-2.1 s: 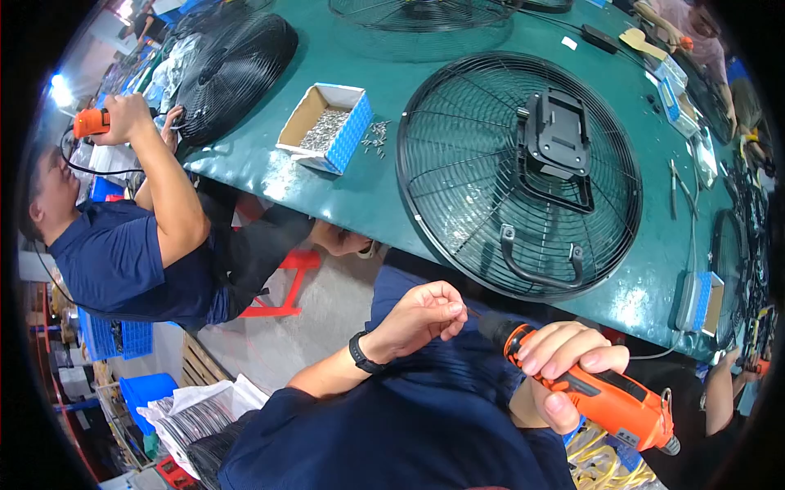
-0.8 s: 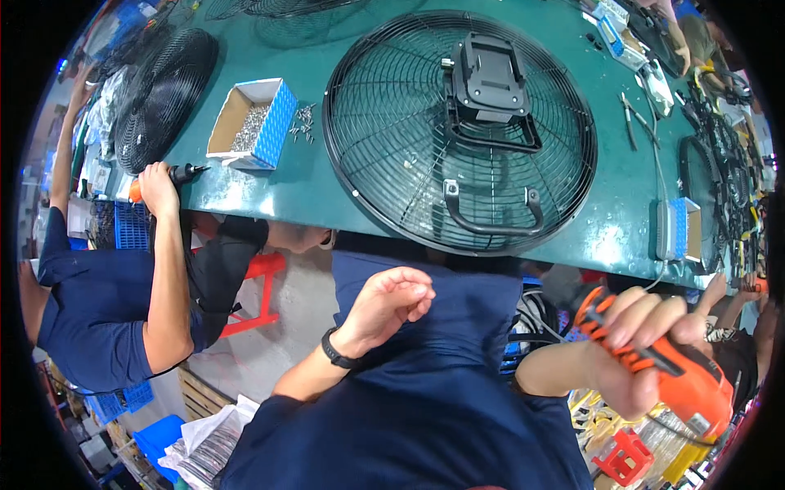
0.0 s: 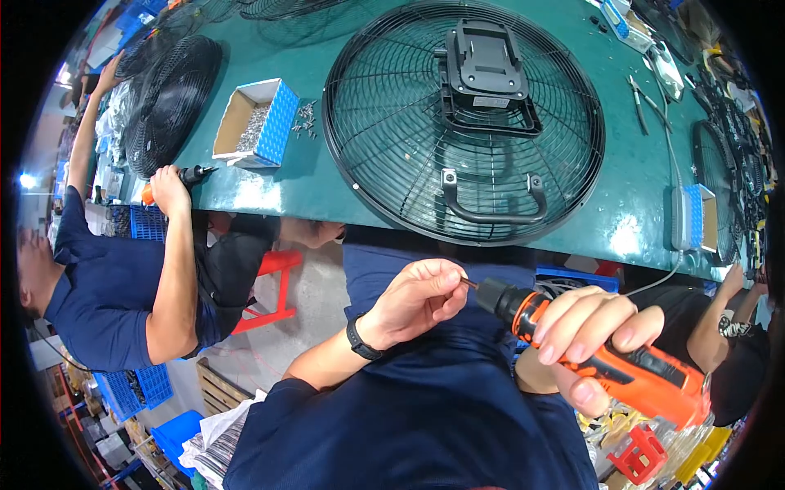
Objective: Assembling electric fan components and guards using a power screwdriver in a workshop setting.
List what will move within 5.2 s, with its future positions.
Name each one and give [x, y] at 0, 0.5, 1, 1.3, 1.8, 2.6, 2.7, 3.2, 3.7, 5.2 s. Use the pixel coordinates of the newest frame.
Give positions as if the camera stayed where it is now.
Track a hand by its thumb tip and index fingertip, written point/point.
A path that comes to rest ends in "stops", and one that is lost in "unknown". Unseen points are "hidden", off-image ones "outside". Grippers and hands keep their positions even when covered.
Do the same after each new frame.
orange power screwdriver: [601, 355] [572, 377] [550, 352] [533, 334] [542, 313] [678, 221] [681, 226] [669, 220] [680, 248] [641, 344]
black fan guard with motor and handle: [464, 122] [464, 122] [464, 122] [464, 122] [464, 122] [464, 122] [462, 111] [473, 119] [502, 119] [492, 119]
left hand: [453, 272]/[467, 279] [479, 258]/[497, 265] [482, 255]/[499, 265] [475, 258]/[490, 267] [486, 261]/[488, 281] [491, 249]/[503, 229] [490, 228]/[498, 207] [463, 184]/[467, 205] [357, 144]/[363, 120] [429, 236]/[441, 247]
right hand: [564, 390]/[631, 340] [527, 401]/[593, 373] [507, 376]/[572, 341] [489, 360]/[553, 318] [501, 345]/[545, 293] [662, 207]/[675, 192] [661, 207]/[673, 195] [656, 202]/[670, 189] [654, 225]/[673, 209] [636, 363]/[676, 319]

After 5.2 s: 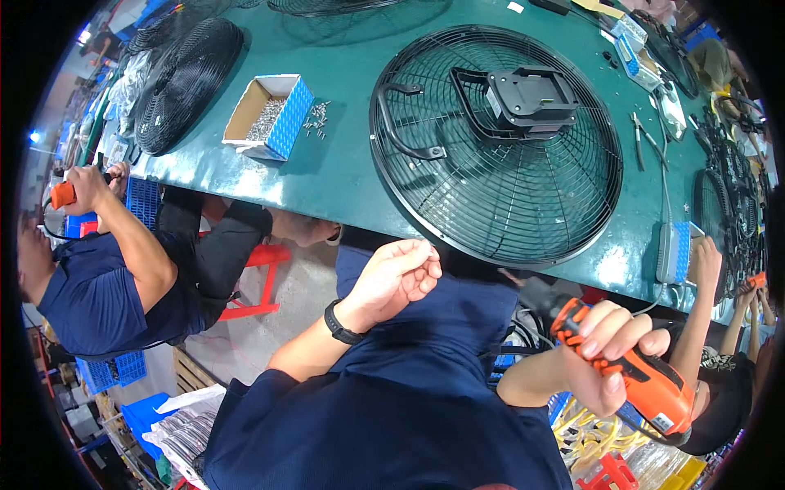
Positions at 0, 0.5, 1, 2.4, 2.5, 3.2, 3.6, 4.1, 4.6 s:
orange power screwdriver: [619, 361] [587, 343] [571, 331] [449, 113] [455, 121] [495, 221] [518, 192] [601, 196] [470, 240]
left hand: [422, 245]/[433, 257] [440, 259]/[449, 273] [442, 254]/[455, 259] [452, 253]/[442, 244] [450, 253]/[441, 243] [457, 256]/[440, 236] [447, 256]/[437, 236] [617, 297]/[574, 152] [673, 257]/[663, 165]
right hand: [614, 379]/[655, 341] [563, 364]/[613, 311] [550, 345]/[601, 292] [416, 168]/[422, 105] [416, 179]/[428, 110] [467, 267]/[488, 184] [451, 225]/[472, 157] [399, 235]/[398, 177] [416, 314]/[407, 280]

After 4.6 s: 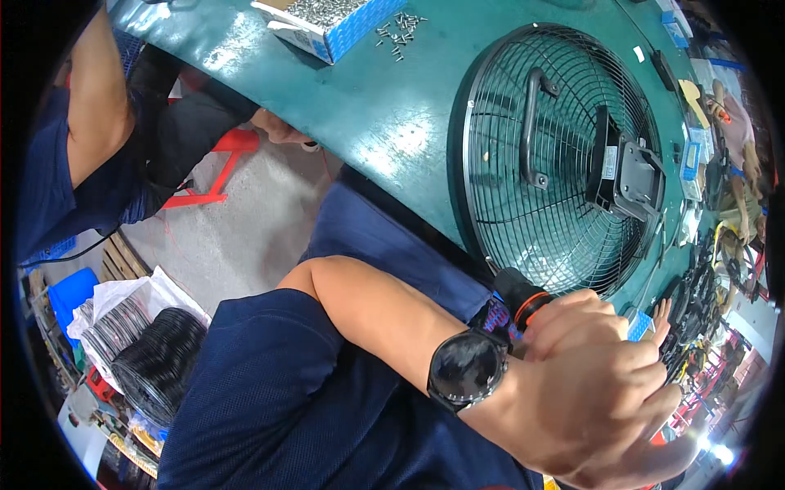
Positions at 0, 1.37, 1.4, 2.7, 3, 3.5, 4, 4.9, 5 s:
orange power screwdriver: [558, 331] [520, 402] [519, 405] [647, 343] [646, 340] [640, 346] [646, 326] [642, 332] [640, 339]
black fan guard with motor and handle: [564, 165] [564, 165] [564, 165] [564, 148] [560, 126] [559, 125] [539, 149] [576, 168] [575, 171]
left hand: [663, 447]/[694, 429] [522, 457]/[601, 427] [518, 457]/[594, 427] [511, 52]/[517, 15] [522, 12]/outside [524, 11]/[544, 0] [525, 23]/[548, 10] [463, 193]/[504, 119] [453, 131]/[479, 72]
right hand: [434, 328]/[438, 291] [463, 356]/[486, 323] [465, 359]/[489, 331] [642, 330]/[653, 323] [641, 327]/[652, 321] [641, 334]/[650, 331] [643, 317]/[654, 311] [643, 322]/[652, 317] [643, 327]/[650, 324]

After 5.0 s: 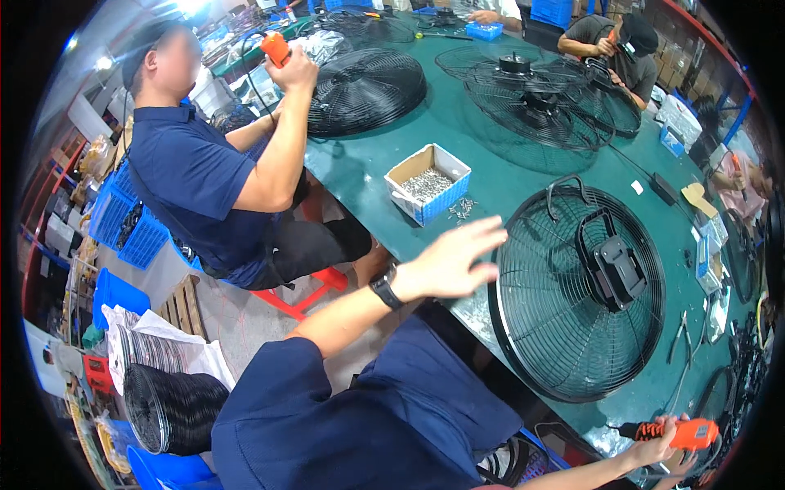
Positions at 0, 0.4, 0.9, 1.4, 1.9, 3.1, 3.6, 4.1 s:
orange power screwdriver: [675, 432] [661, 453] [661, 454] [664, 449] [668, 430] [632, 485] [596, 451] [597, 420]
left hand: [488, 270]/[502, 233] [437, 199]/[439, 186] [439, 178]/[446, 168] [467, 219]/[462, 217] [468, 213]/[466, 209] [470, 263]/[476, 272] [488, 332]/[496, 345] [497, 344]/[503, 361]
right hand: [674, 419]/[683, 415] [668, 447]/[662, 443] [665, 440]/[676, 437] [664, 436]/[675, 431] [662, 416]/[677, 409] [639, 469]/[654, 467] [589, 470]/[630, 442] [594, 439]/[639, 400]

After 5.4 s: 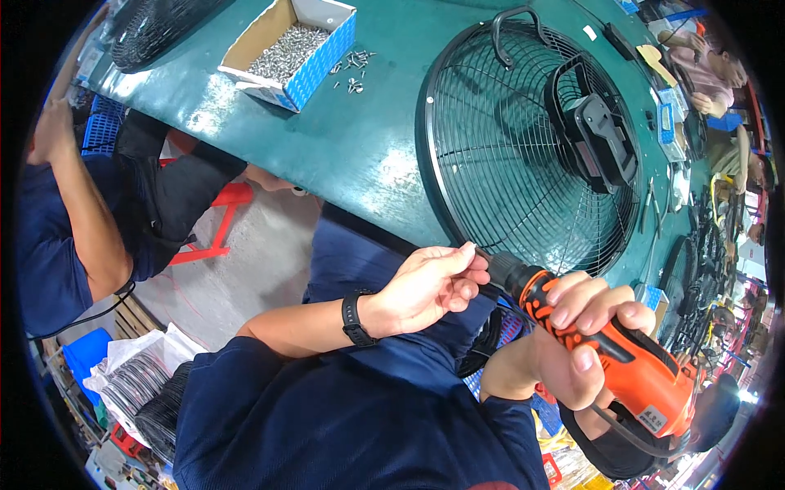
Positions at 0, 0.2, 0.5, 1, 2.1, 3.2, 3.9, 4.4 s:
orange power screwdriver: [601, 345] [612, 327] [627, 259] [623, 252] [658, 376] [647, 333] [653, 316] [653, 302]
black fan guard with motor and handle: [534, 149] [534, 149] [534, 149] [534, 149] [535, 157] [542, 167] [539, 168] [543, 149]
left hand: [468, 245]/[478, 266] [467, 245]/[478, 266] [465, 264]/[470, 263] [421, 231]/[444, 195] [411, 187]/[411, 148] [569, 175]/[580, 142] [576, 124]/[540, 78] [585, 95]/[568, 93]
right hand: [581, 364]/[639, 308] [589, 331]/[642, 275] [568, 276]/[609, 186] [568, 285]/[599, 199] [656, 374]/[679, 347] [643, 317]/[652, 314] [644, 302]/[654, 299] [646, 294]/[654, 291]

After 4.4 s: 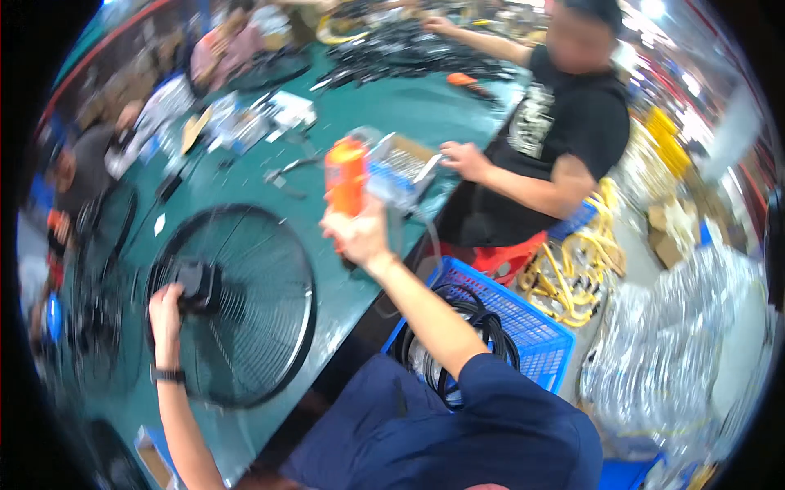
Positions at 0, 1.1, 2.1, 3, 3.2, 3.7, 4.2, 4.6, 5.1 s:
orange power screwdriver: [347, 196] [363, 368] [316, 406] [271, 404] [254, 395] [197, 354] [219, 347] [268, 362] [262, 360]
black wire fan guard with motor: [98, 333] [98, 333] [98, 333] [98, 333] [98, 333] [98, 333] [98, 333] [104, 308] [91, 209]
left hand: [177, 285]/[182, 290] [260, 422]/[268, 417] [284, 420]/[290, 415] [285, 404]/[291, 398] [284, 395]/[297, 395] [273, 405]/[287, 402] [72, 361]/[90, 354] [77, 356]/[81, 344] [77, 258]/[90, 249]
right hand: [331, 216]/[334, 198] [357, 374]/[341, 320] [324, 430]/[298, 383] [279, 417]/[246, 368] [260, 407]/[226, 360] [210, 385]/[185, 345] [224, 396]/[198, 363] [253, 409]/[226, 373] [253, 403]/[226, 376]

